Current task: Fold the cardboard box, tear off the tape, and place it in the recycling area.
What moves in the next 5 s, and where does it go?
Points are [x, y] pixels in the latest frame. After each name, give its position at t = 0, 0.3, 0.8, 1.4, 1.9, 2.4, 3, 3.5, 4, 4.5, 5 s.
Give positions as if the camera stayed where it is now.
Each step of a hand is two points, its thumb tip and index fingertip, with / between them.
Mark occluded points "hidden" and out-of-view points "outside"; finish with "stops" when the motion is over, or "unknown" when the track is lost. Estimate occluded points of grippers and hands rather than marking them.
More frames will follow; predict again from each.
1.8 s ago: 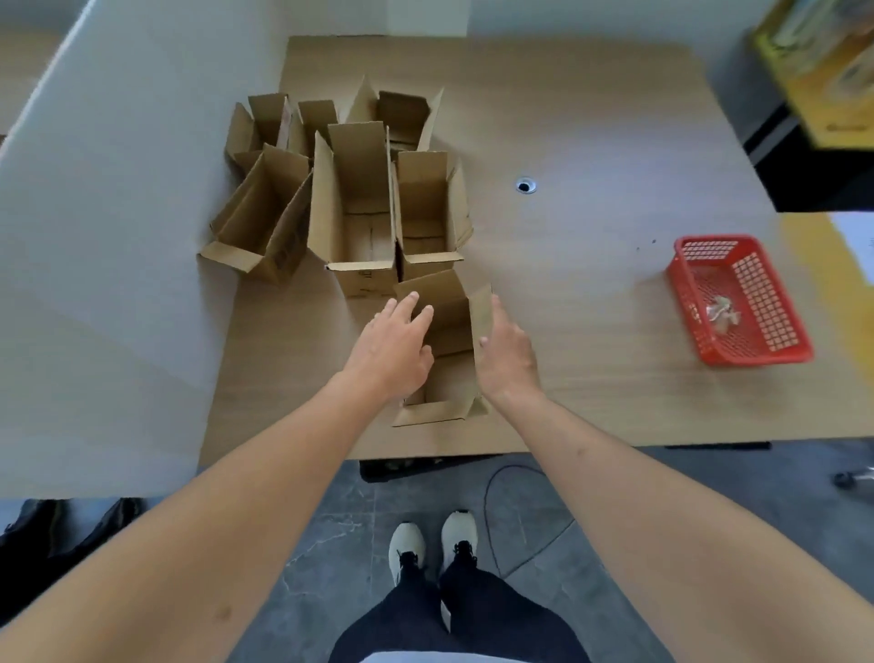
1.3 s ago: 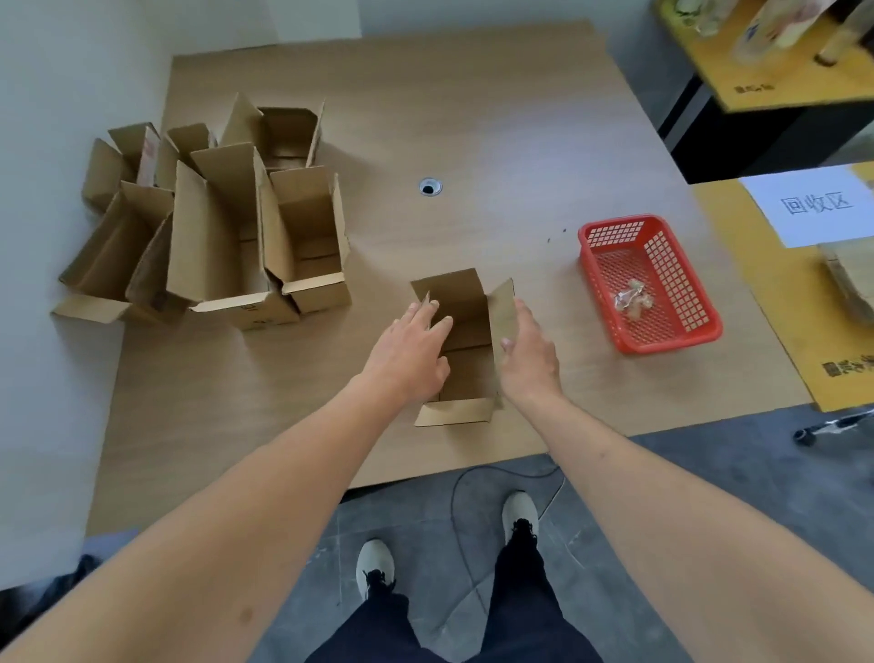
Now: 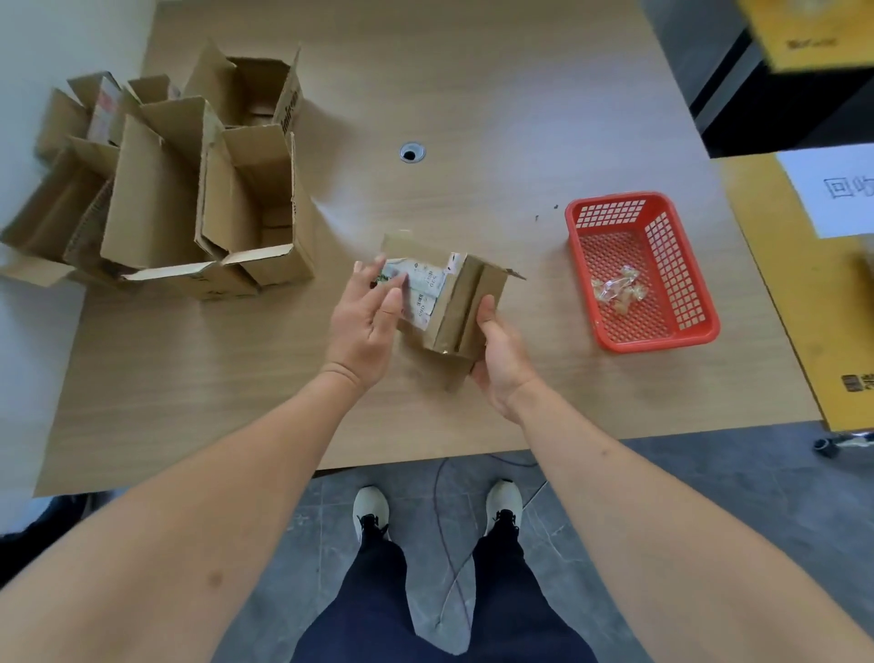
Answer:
small cardboard box with white shipping label: [442, 301] [440, 323] [436, 347] [427, 333] [426, 334] [422, 332] [420, 330] [421, 330] [419, 326] stops
scrap of clear tape: hidden hidden hidden [480, 347] [481, 349] [478, 316] [474, 317] [475, 322] [477, 318] [468, 324] [471, 318]
left hand: [393, 294]/[403, 281] [436, 335]/[444, 297] [461, 366]/[464, 319] [473, 346]/[448, 296] [470, 347]/[446, 297] [468, 348]/[447, 297] [467, 348]/[447, 297] [464, 351]/[446, 298] [460, 350]/[446, 298] [477, 337]/[450, 277] [475, 344]/[458, 292]
right hand: [482, 296]/[454, 304] [502, 325]/[465, 340] [503, 342]/[491, 365] [484, 357]/[485, 352] [496, 353]/[492, 360] [482, 327]/[480, 320] [480, 318]/[480, 313] [484, 328]/[477, 333] [490, 317]/[483, 323] [468, 325]/[475, 319] [481, 316]/[488, 316]

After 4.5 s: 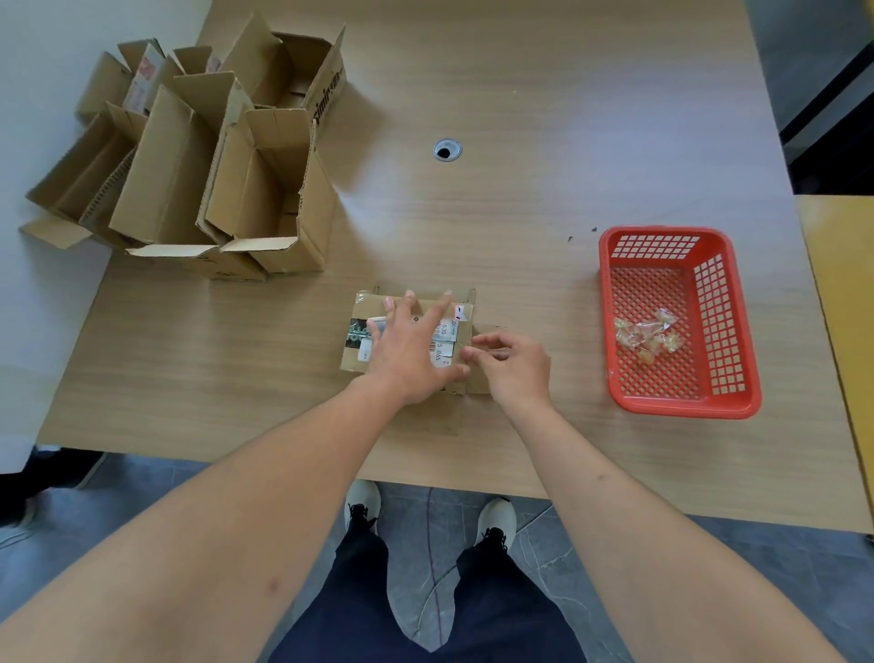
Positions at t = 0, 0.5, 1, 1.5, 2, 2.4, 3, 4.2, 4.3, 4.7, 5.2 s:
scrap of clear tape: [464, 351] [470, 345] [463, 342] [453, 349] [462, 333] [475, 340] [461, 336] [471, 325] [469, 326] [470, 323] [469, 309]
left hand: [471, 368]/[453, 297] [467, 375]/[460, 314] stops
right hand: [464, 352]/[472, 346] [481, 344]/[487, 346] [469, 351]/[460, 345] [451, 362]/[461, 346] [467, 346]/[473, 351] [496, 333]/[498, 338] [461, 362]/[460, 341] [481, 325]/[483, 329] [473, 334]/[476, 334] [473, 331]/[471, 314] [482, 311]/[476, 299]

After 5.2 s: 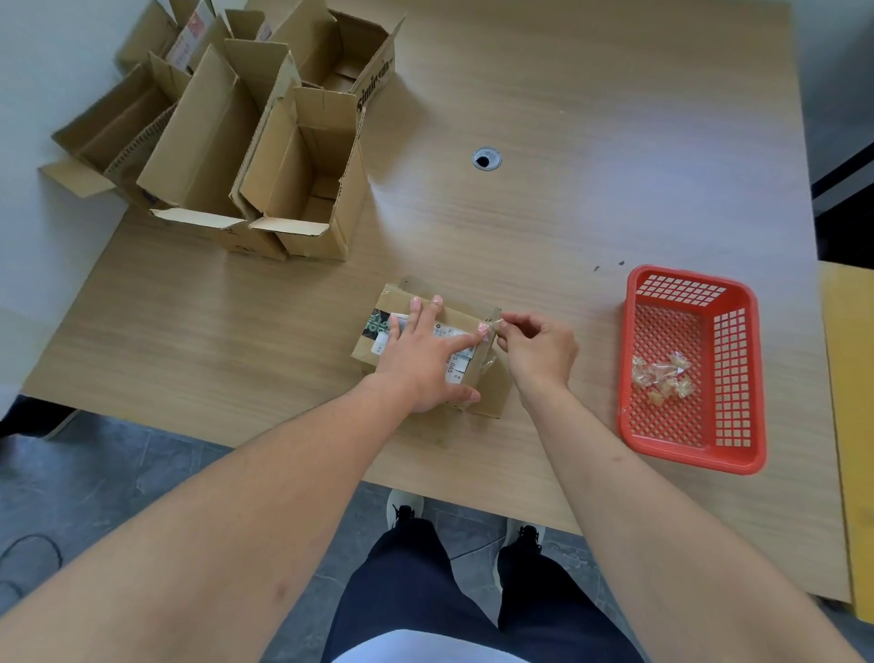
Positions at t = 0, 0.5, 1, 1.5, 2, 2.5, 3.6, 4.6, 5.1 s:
small cardboard box with white shipping label: [429, 347] [430, 347] [428, 346] [427, 342] [444, 340] [489, 363] [446, 344] [454, 352] [457, 353]
scrap of clear tape: [496, 325] [495, 323] [492, 321] [493, 329] [542, 296] [635, 358] [647, 350] stops
left hand: [480, 393]/[482, 326] [481, 392]/[484, 326] [481, 393]/[484, 326] [473, 393]/[483, 327] [497, 385]/[496, 319] [548, 359]/[527, 315] [472, 368]/[475, 315] [475, 370]/[478, 317] [485, 371]/[481, 317]
right hand: [506, 329]/[503, 316] [500, 327]/[495, 325] [499, 316]/[503, 317] [498, 337]/[501, 326] [543, 299]/[547, 295] [653, 357]/[649, 358] [519, 367]/[507, 367] [548, 368]/[539, 369] [533, 362]/[526, 369]

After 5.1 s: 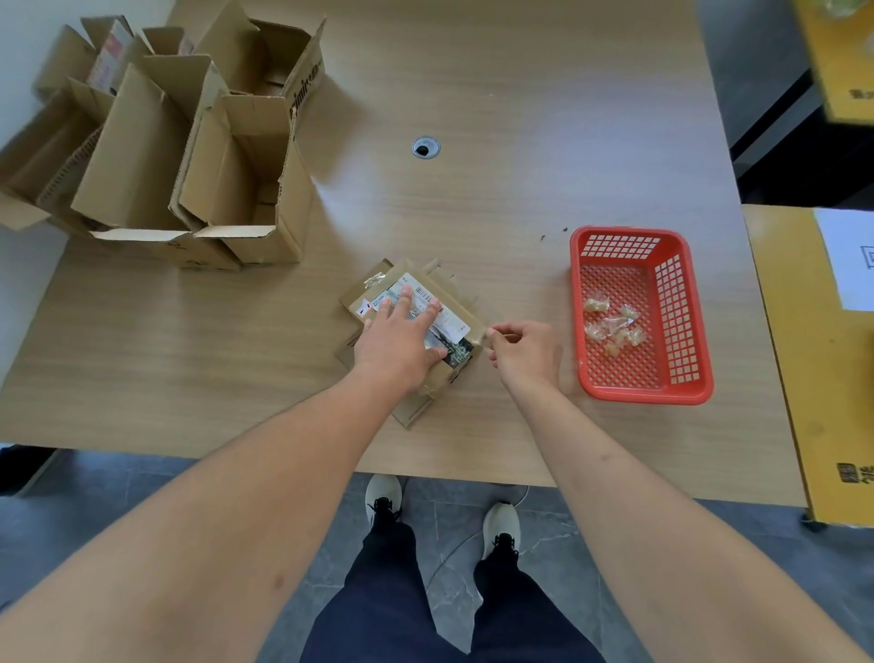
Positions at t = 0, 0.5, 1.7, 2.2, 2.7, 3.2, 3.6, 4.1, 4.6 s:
right hand: [490, 330]/[484, 337] [482, 341]/[481, 350] [477, 348]/[484, 360] [465, 356]/[473, 340] [474, 357]/[472, 351] [455, 365]/[457, 344] [462, 355]/[462, 351] [457, 371]/[459, 362] [468, 369]/[465, 364]

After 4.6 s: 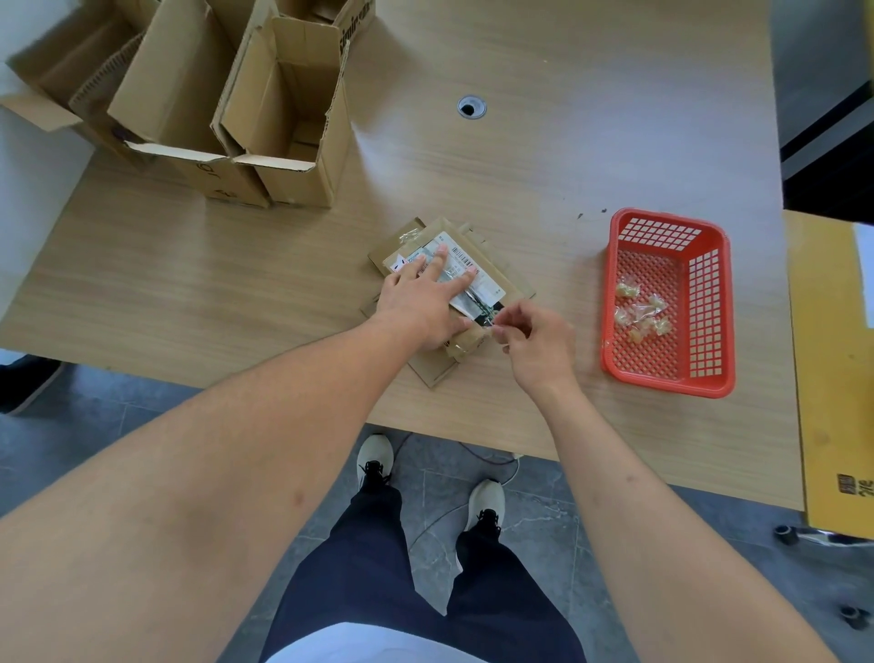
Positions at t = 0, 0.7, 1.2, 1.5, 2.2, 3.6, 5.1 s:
small cardboard box with white shipping label: [445, 288] [444, 301] [444, 295] [447, 290] [451, 288] [502, 296] [470, 289]
left hand: [474, 316]/[474, 264] [475, 334]/[478, 283] [484, 325]/[473, 273] [487, 320]/[473, 264] [493, 316]/[475, 262] [528, 309]/[520, 270] [459, 300]/[453, 261]
right hand: [496, 334]/[495, 327] [484, 345]/[485, 344] [487, 328]/[495, 308] [508, 321]/[509, 322] [497, 331]/[506, 320] [620, 295]/[610, 275] [487, 296]/[491, 298]

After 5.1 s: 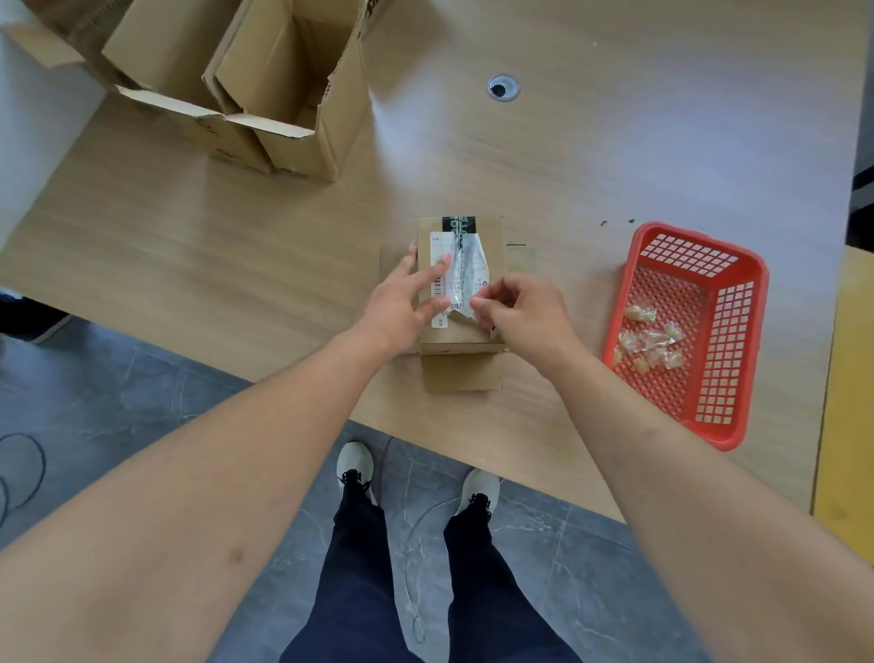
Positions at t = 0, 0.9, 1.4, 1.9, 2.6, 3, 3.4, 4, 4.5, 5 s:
small cardboard box with white shipping label: [462, 290] [470, 285] [470, 285] [483, 308] [487, 305] stops
left hand: [447, 300]/[448, 257] [453, 326]/[455, 254] [454, 321]/[461, 249] [445, 304]/[450, 255] [447, 317]/[436, 249] [445, 307]/[444, 243] [444, 300]/[444, 244] [447, 285]/[444, 246] [438, 280]/[445, 250] [437, 280]/[445, 249]
right hand: [477, 301]/[480, 304] [471, 322]/[477, 325] [485, 301]/[489, 305] [451, 319]/[453, 320] [441, 293]/[445, 295] [449, 284]/[454, 287] [454, 284]/[455, 287] [452, 285]/[456, 286] [468, 280]/[470, 286] [484, 280]/[481, 273]

